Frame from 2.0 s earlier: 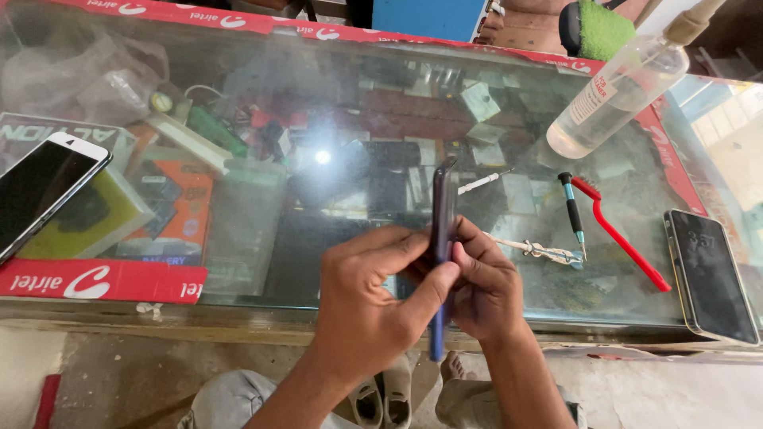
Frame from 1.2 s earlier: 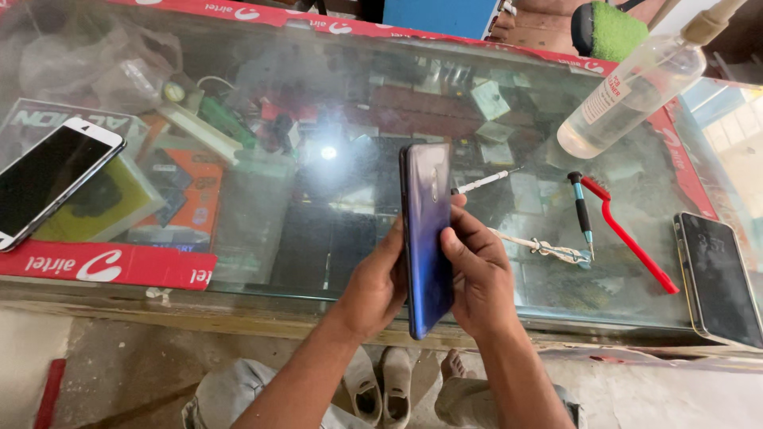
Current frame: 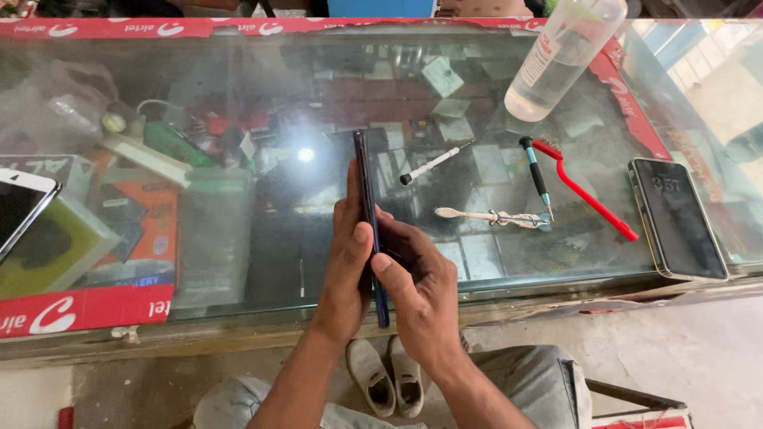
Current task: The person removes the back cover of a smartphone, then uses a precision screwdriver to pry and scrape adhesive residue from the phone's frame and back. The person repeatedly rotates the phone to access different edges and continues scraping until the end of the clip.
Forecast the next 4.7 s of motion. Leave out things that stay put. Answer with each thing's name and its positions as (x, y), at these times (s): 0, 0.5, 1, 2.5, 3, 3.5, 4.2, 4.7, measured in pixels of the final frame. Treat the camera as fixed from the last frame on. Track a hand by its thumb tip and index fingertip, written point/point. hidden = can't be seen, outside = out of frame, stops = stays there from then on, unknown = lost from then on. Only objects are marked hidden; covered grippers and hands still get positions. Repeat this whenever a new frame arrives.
blue-edged smartphone body: (368, 229) (368, 227) (376, 232) (339, 233) (342, 235) (351, 234) (392, 231) (389, 240)
phone back cover, blue outside and black inside: (374, 229) (363, 234) (359, 237) (389, 237) (373, 247) (290, 200) stops
left hand: (361, 229)/(349, 173) (367, 227)/(353, 166) (379, 247)/(363, 169) (313, 239)/(359, 187) (316, 239)/(371, 190) (331, 237)/(365, 211) (354, 222)/(377, 226) (350, 246)/(372, 230)
right hand: (379, 259)/(380, 218) (376, 256)/(382, 215) (390, 260)/(396, 218) (435, 250)/(446, 214) (397, 270)/(388, 220) (413, 216)/(405, 197) (409, 257)/(408, 212) (404, 266)/(403, 220)

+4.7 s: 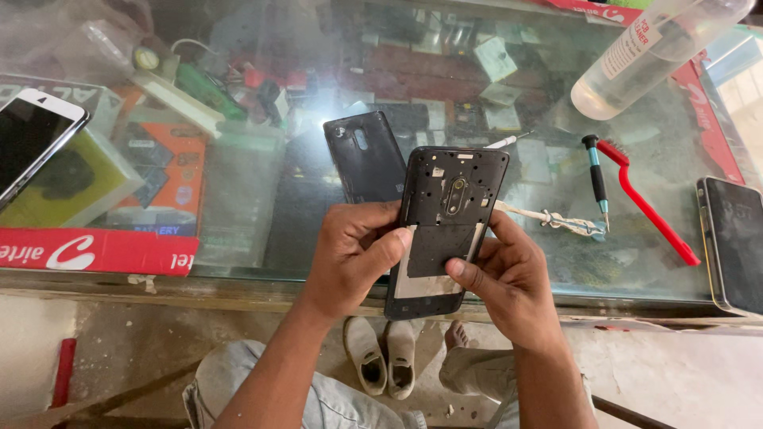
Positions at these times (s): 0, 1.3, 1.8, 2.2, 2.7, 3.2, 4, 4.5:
blue-edged smartphone body: (444, 232) (437, 231) (436, 232) (439, 229) (449, 239) (463, 243) (482, 246) (478, 247)
left hand: (405, 233)/(429, 219) (398, 222)/(421, 220) (397, 222)/(420, 221) (403, 222)/(418, 204) (437, 261)/(435, 205) (450, 282)/(453, 208) (476, 185)/(477, 140) (479, 205)/(472, 154)
right hand: (453, 263)/(457, 213) (470, 259)/(458, 208) (476, 256)/(460, 207) (473, 249)/(465, 198) (430, 320)/(476, 186) (452, 300)/(467, 184) (505, 308)/(444, 237) (489, 307)/(454, 206)

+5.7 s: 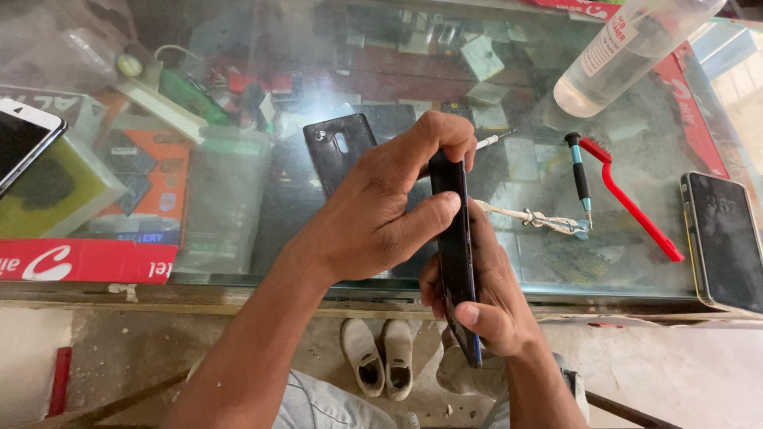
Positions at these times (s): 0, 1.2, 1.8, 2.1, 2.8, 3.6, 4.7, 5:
blue-edged smartphone body: (457, 253) (463, 257) (465, 260) (465, 261) (468, 261) (483, 262) (486, 264) (479, 260)
left hand: (450, 202)/(451, 159) (457, 208)/(462, 165) (446, 216)/(450, 179) (440, 222)/(451, 183) (440, 217)/(440, 194) (467, 214)/(477, 176) (473, 211)/(484, 187) (464, 210)/(482, 159)
right hand: (452, 295)/(447, 195) (469, 307)/(446, 198) (466, 304)/(447, 197) (467, 305)/(448, 195) (471, 313)/(446, 193) (488, 319)/(464, 194) (495, 326)/(469, 194) (478, 315)/(474, 188)

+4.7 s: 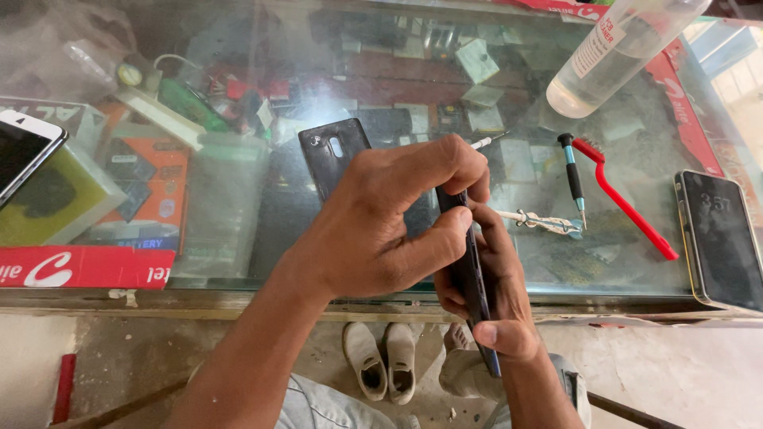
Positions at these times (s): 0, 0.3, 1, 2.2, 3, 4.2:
blue-edged smartphone body: (470, 265) (462, 260) (457, 261) (439, 263) (432, 216) (432, 221)
left hand: (453, 213)/(462, 190) (443, 212)/(459, 163) (460, 206)/(457, 181) (408, 205)/(401, 157) (409, 314)/(419, 277) (400, 338)/(406, 270)
right hand: (479, 324)/(458, 197) (461, 314)/(462, 190) (443, 309)/(433, 211) (423, 308)/(432, 210) (455, 220)/(402, 184) (423, 245)/(411, 177)

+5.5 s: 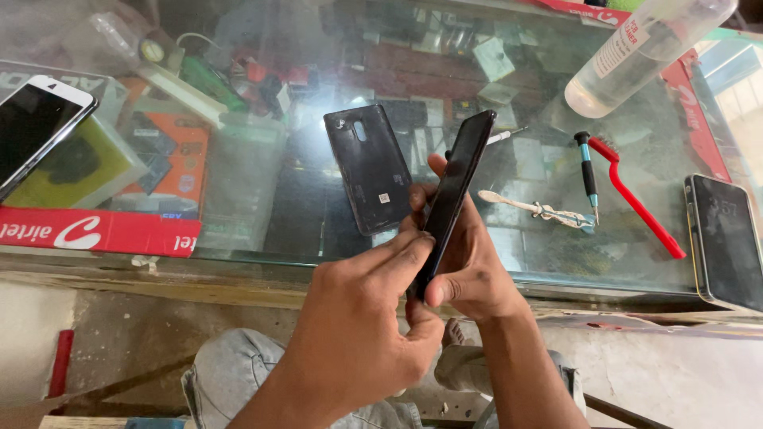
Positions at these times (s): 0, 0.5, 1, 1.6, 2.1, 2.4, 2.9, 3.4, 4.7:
blue-edged smartphone body: (452, 205) (450, 204) (450, 202) (421, 188) (437, 223) (434, 216) (429, 205) (422, 202) (427, 217)
left hand: (422, 306)/(432, 237) (424, 299)/(421, 273) (415, 295)/(420, 257) (388, 262)/(387, 213) (387, 255)/(376, 239) (419, 298)/(424, 233) (404, 314)/(406, 260) (392, 311)/(385, 250) (413, 323)/(400, 259)
right hand: (435, 301)/(436, 158) (434, 302)/(434, 158) (413, 290)/(436, 156) (459, 207)/(442, 170) (469, 232)/(440, 166) (466, 224)/(449, 161) (445, 212)/(456, 149) (406, 263)/(451, 144) (423, 244)/(423, 169)

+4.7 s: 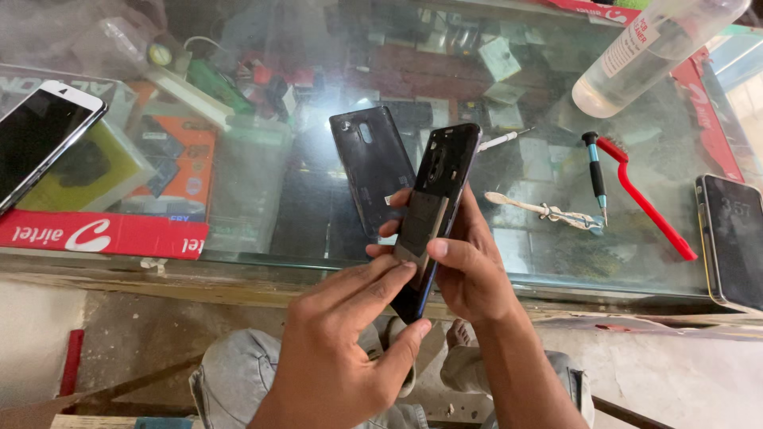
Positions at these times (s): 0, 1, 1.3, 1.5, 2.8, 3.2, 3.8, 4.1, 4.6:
blue-edged smartphone body: (434, 219) (429, 227) (437, 230) (438, 231) (441, 279) (446, 277) (446, 250) (452, 245) (452, 251)
left hand: (421, 326)/(407, 262) (399, 211)/(393, 209) (397, 215)/(384, 221) (401, 209)/(385, 219) (430, 232)/(441, 196) (431, 236)/(440, 205) (435, 170)/(433, 176) (439, 162)/(435, 153) (426, 172)/(432, 141)
right hand: (430, 246)/(430, 171) (415, 237)/(442, 175) (416, 240)/(451, 181) (419, 241)/(454, 182) (443, 303)/(423, 231) (433, 305)/(446, 205) (427, 266)/(449, 179) (437, 260)/(454, 170) (432, 266)/(453, 171)

